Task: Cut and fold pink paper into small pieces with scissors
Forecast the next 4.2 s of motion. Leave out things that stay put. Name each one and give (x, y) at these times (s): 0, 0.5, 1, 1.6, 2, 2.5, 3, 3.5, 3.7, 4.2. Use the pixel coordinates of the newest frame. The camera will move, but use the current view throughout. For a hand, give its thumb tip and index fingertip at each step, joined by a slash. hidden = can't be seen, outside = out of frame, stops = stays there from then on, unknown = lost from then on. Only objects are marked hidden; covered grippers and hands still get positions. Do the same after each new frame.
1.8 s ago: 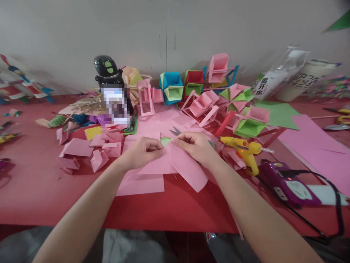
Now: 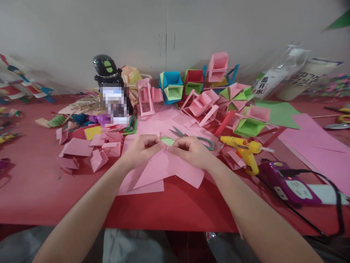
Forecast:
pink paper sheet with a pointed end: (167, 164) (165, 164) (164, 163) (157, 159) (150, 150) (147, 145) (149, 147) (142, 146) (157, 159) (171, 169)
left hand: (165, 145)/(163, 152) (165, 145)/(164, 151) (163, 143)/(162, 150) (157, 139)/(158, 144) (148, 132)/(149, 136) (142, 129)/(142, 132) (144, 133)/(142, 136) (141, 130)/(140, 133) (158, 139)/(156, 145) (172, 148)/(169, 155)
right hand: (166, 150)/(179, 157) (164, 152)/(179, 157) (165, 151)/(180, 157) (166, 149)/(183, 154) (170, 143)/(182, 152) (175, 139)/(183, 147) (181, 140)/(181, 144) (186, 138)/(186, 142) (177, 145)/(175, 148) (174, 153)/(176, 156)

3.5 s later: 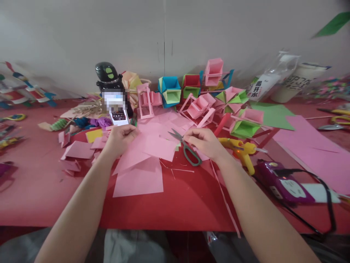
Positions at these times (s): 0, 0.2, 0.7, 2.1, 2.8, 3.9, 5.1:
pink paper sheet with a pointed end: (142, 148) (156, 161) (170, 170) (161, 161) (160, 166) (161, 140) (161, 157)
left hand: (141, 132)/(140, 136) (157, 141)/(156, 147) (171, 150)/(168, 157) (157, 144)/(159, 139) (162, 150)/(161, 152) (160, 144)/(158, 141) (154, 149)/(157, 146)
right hand: (184, 139)/(184, 143) (175, 146)/(173, 149) (173, 154)/(175, 157) (178, 147)/(178, 149) (174, 150)/(173, 153) (172, 155)/(171, 131) (175, 152)/(175, 147)

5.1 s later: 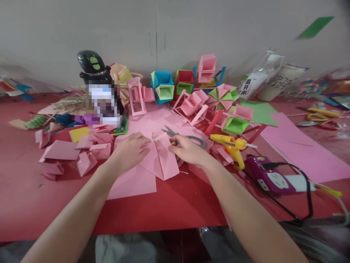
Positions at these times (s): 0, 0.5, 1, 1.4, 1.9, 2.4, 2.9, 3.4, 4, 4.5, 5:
pink paper sheet with a pointed end: (154, 156) (155, 158) (155, 158) (154, 158) (154, 158) (153, 158) (154, 155) (154, 154) (144, 145) stops
small pink paper rectangle: hidden hidden hidden hidden hidden hidden hidden hidden (171, 146) (169, 146) (172, 127)
left hand: (147, 147)/(150, 144) (153, 149)/(157, 149) (153, 149)/(157, 148) (153, 148)/(156, 149) (150, 150)/(155, 151) (149, 146)/(156, 142) (154, 150)/(154, 147) (153, 149)/(152, 145) (155, 154)/(148, 155) (157, 160)/(150, 155) (156, 157)/(151, 155)
right hand: (169, 150)/(168, 144) (169, 141)/(171, 145) (167, 138)/(169, 143) (170, 141)/(172, 146) (173, 150)/(180, 156) (169, 152)/(179, 156) (170, 149)/(177, 154) (169, 153)/(180, 160) (172, 152)/(184, 160) (175, 161)/(187, 163) (173, 142)/(178, 146)

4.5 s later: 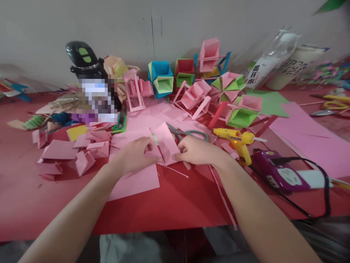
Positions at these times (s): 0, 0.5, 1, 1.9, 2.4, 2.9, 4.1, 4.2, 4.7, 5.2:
pink paper sheet with a pointed end: (142, 142) (142, 142) (143, 145) (142, 145) (144, 146) (145, 146) (160, 127) (161, 127) (143, 115) (134, 111)
small pink paper rectangle: (167, 143) (169, 122) (154, 112) (154, 112) (154, 112) (154, 112) (154, 112) (154, 112) hidden hidden
scissors with gray-green handles: (183, 133) (183, 133) (183, 133) (181, 136) (174, 132) (170, 134) (181, 117) (184, 116) (172, 118) (170, 128)
left hand: (156, 157)/(149, 153) (155, 154)/(150, 153) (141, 152)/(132, 143) (137, 155)/(132, 145) (140, 158)/(144, 141) (141, 152)/(144, 141) (160, 155)/(158, 160) (167, 154)/(167, 155) (143, 125)/(144, 127) (139, 124)/(136, 124)
right hand: (176, 158)/(189, 160) (173, 138)/(178, 142) (165, 142)/(164, 140) (188, 145)/(189, 135) (174, 138)/(181, 131) (164, 142)/(176, 135) (170, 132)/(182, 124) (171, 129)/(182, 123) (163, 137)/(178, 122) (163, 143)/(174, 130)

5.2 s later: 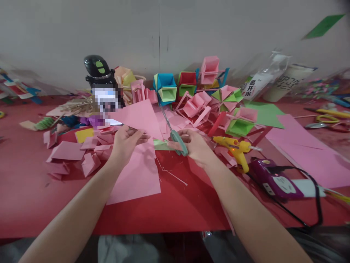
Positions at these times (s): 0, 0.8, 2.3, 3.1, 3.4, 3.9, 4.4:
pink paper sheet with a pointed end: (141, 118) (131, 94) (134, 88) (135, 88) (135, 88) (136, 88) (140, 94)
scissors with gray-green handles: (173, 134) (180, 141) stops
left hand: (145, 129)/(142, 130) (142, 111)/(140, 113) (146, 108)/(146, 108) (147, 108)/(146, 108) (147, 108)/(146, 109) (147, 108)/(147, 109) (151, 112)/(150, 111)
right hand: (167, 148)/(176, 136) (171, 147)/(180, 152) stops

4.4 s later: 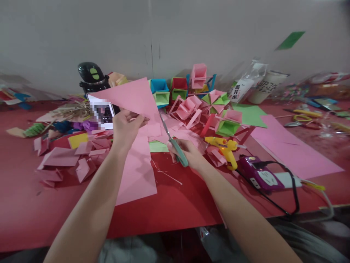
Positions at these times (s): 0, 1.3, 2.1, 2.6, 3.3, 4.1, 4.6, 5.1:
pink paper sheet with a pointed end: (135, 99) (138, 101) (139, 101) (138, 100) (139, 100) (149, 108) stops
left hand: (145, 115)/(144, 115) (149, 118)/(148, 118) (148, 117)/(146, 117) (147, 117)/(146, 117) (148, 117)/(145, 117) (156, 123)/(153, 124) stops

